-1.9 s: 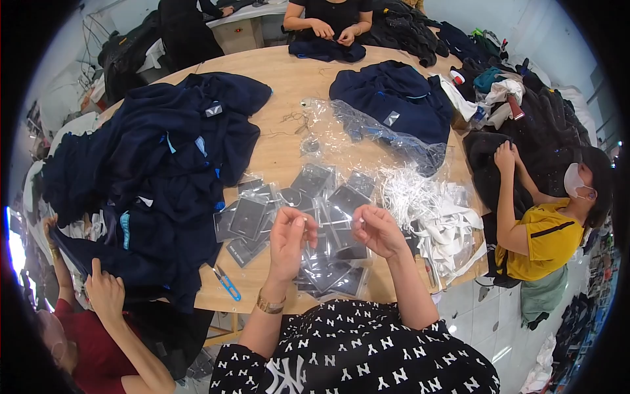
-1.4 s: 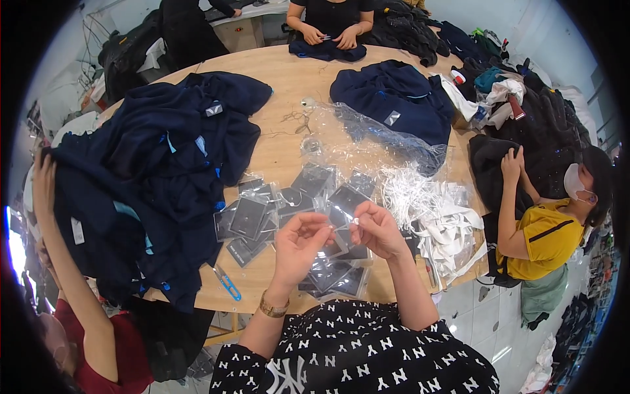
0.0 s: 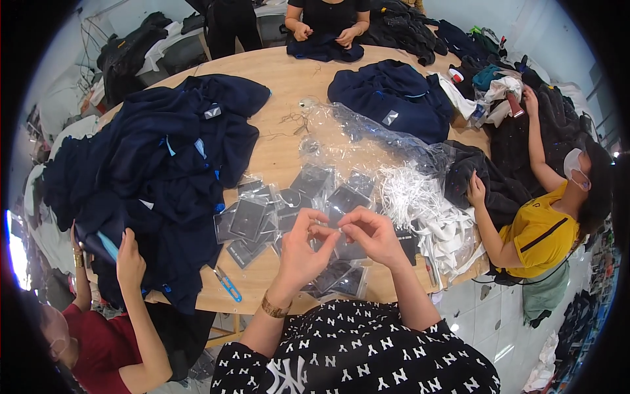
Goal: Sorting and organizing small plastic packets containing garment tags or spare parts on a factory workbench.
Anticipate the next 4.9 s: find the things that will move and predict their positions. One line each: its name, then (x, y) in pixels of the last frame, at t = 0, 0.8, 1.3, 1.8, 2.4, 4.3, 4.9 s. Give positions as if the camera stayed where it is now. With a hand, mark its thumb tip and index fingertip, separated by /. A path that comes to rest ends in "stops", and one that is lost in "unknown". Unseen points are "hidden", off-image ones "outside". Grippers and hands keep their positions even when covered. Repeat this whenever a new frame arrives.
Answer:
clear packet with black tag: (341, 251) (345, 251) (346, 250) (324, 253) (249, 221) (239, 211) (239, 211)
white tag string: (340, 230) (348, 223) (351, 223) (333, 224) (220, 215) hidden hidden
white tag string: hidden hidden hidden hidden hidden (415, 199) (377, 210)
left hand: (335, 233)/(324, 220) (343, 227)/(341, 224) (348, 226)/(346, 224) (331, 232)/(333, 220) (201, 211)/(209, 215) (338, 247)/(327, 226) (331, 226)/(326, 228)
right hand: (346, 227)/(342, 225) (352, 223)/(348, 220) (357, 222)/(353, 219) (344, 228)/(341, 224) (342, 232)/(338, 228) (417, 199)/(414, 194) (380, 213)/(373, 208)

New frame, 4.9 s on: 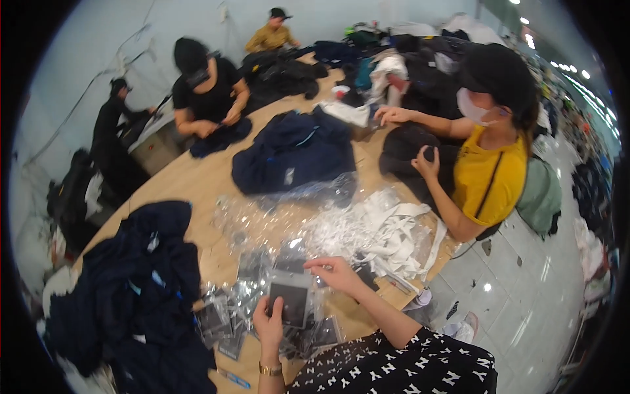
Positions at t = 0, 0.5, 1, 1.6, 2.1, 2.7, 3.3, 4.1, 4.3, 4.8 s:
clear packet with black tag: (288, 300) (294, 304) (308, 328) (309, 332) (311, 332) (302, 335) stops
white tag string: (307, 268) (286, 291) (284, 319) (292, 311) (290, 309) (285, 312) stops
left hand: (278, 300)/(277, 303) (300, 309)/(287, 296) (288, 310)/(290, 308) (294, 313)/(295, 312) (288, 312)/(293, 312) (284, 315)/(287, 315) (283, 316)/(286, 315) (280, 315)/(283, 313) stops
right hand: (311, 270)/(304, 268) (290, 294)/(287, 295) (288, 314)/(281, 309) (294, 309)/(295, 306) (293, 311)/(295, 307) (290, 311)/(288, 308) stops

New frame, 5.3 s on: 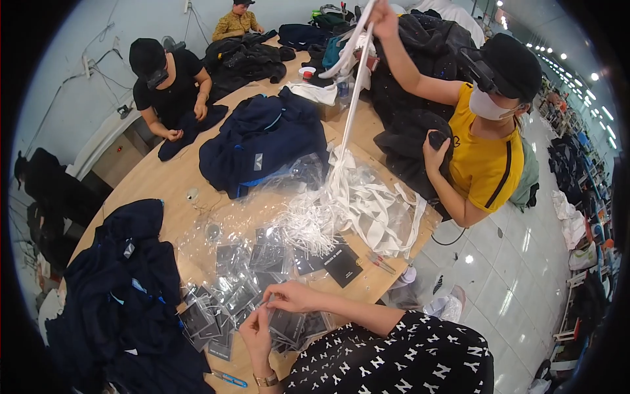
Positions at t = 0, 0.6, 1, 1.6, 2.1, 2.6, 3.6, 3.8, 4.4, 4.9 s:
right hand: (271, 306)/(267, 298) (272, 298)/(266, 291) (275, 297)/(268, 292) (274, 299)/(268, 286) (275, 299)/(280, 296) (275, 299)/(276, 295) (273, 294)/(270, 291) (276, 294)/(273, 291) (274, 301)/(274, 292) (270, 299)/(268, 292)

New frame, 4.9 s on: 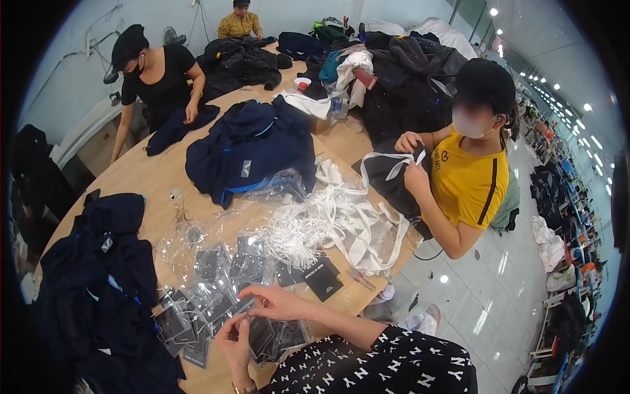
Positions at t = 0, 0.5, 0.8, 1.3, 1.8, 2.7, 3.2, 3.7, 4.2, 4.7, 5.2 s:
clear packet with black tag: (261, 332) (263, 334) (261, 335) (258, 334) (251, 321) (263, 325) stops
left hand: (244, 320)/(244, 314) (245, 320)/(247, 316) (241, 320)/(243, 316) (223, 318)/(228, 318) (224, 317)/(223, 316) (246, 315)/(246, 309) (250, 317)/(249, 312) (251, 316)/(250, 313) (257, 316)/(255, 314) (253, 311)/(254, 309) unknown
right hand: (251, 311)/(250, 304) (249, 318)/(252, 313) (248, 319)/(249, 311) (244, 314)/(241, 305) (255, 296)/(248, 296) (257, 302)/(251, 299) (257, 306)/(251, 304) (256, 305)/(250, 304) (261, 308)/(254, 309) (257, 301)/(251, 300) (254, 305)/(250, 302)

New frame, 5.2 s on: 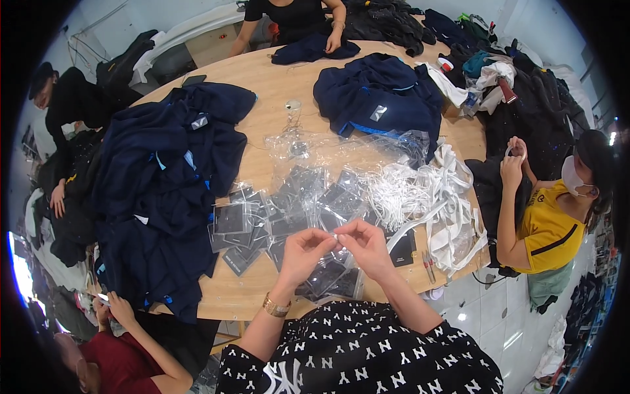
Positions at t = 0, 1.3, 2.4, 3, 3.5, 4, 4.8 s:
clear packet with black tag: (334, 264) (250, 212) (260, 209) (231, 229) stops
clear packet with black tag: hidden hidden hidden (315, 239) (327, 241) (317, 245) (317, 259)
white tag string: (336, 236) (258, 202) (233, 213) hidden hidden hidden hidden
white tag string: hidden hidden (362, 185) (416, 171) (406, 188) (321, 230) (313, 235)
right hand: (340, 237)/(337, 233) (395, 221)/(395, 216) (365, 196)/(365, 194) (417, 171)/(415, 170) (403, 186)/(403, 182) (327, 232)/(323, 224) (317, 241)/(319, 235)

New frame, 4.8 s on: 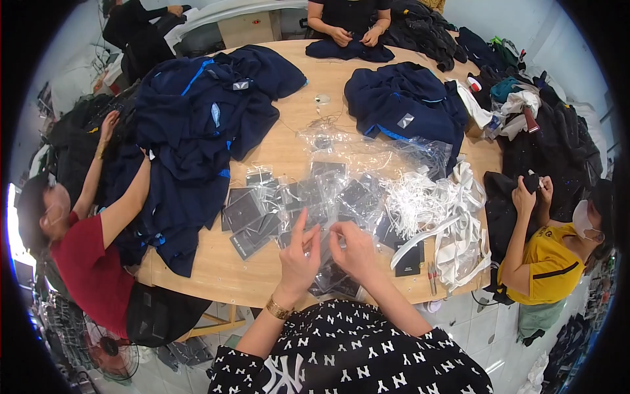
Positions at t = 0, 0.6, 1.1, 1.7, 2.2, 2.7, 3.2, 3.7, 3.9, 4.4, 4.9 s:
left hand: (317, 236)/(302, 209) (321, 241)/(307, 217) (322, 239)/(329, 233) (305, 228)/(309, 227) (293, 225)/(298, 226) (321, 235)/(320, 227) (325, 237)/(321, 228) stops
right hand: (332, 236)/(335, 230) (333, 235)/(333, 223) (338, 236)/(336, 230) (344, 232)/(343, 225) (359, 221)/(349, 221) (343, 229)/(338, 224) (338, 234)/(333, 228) stops

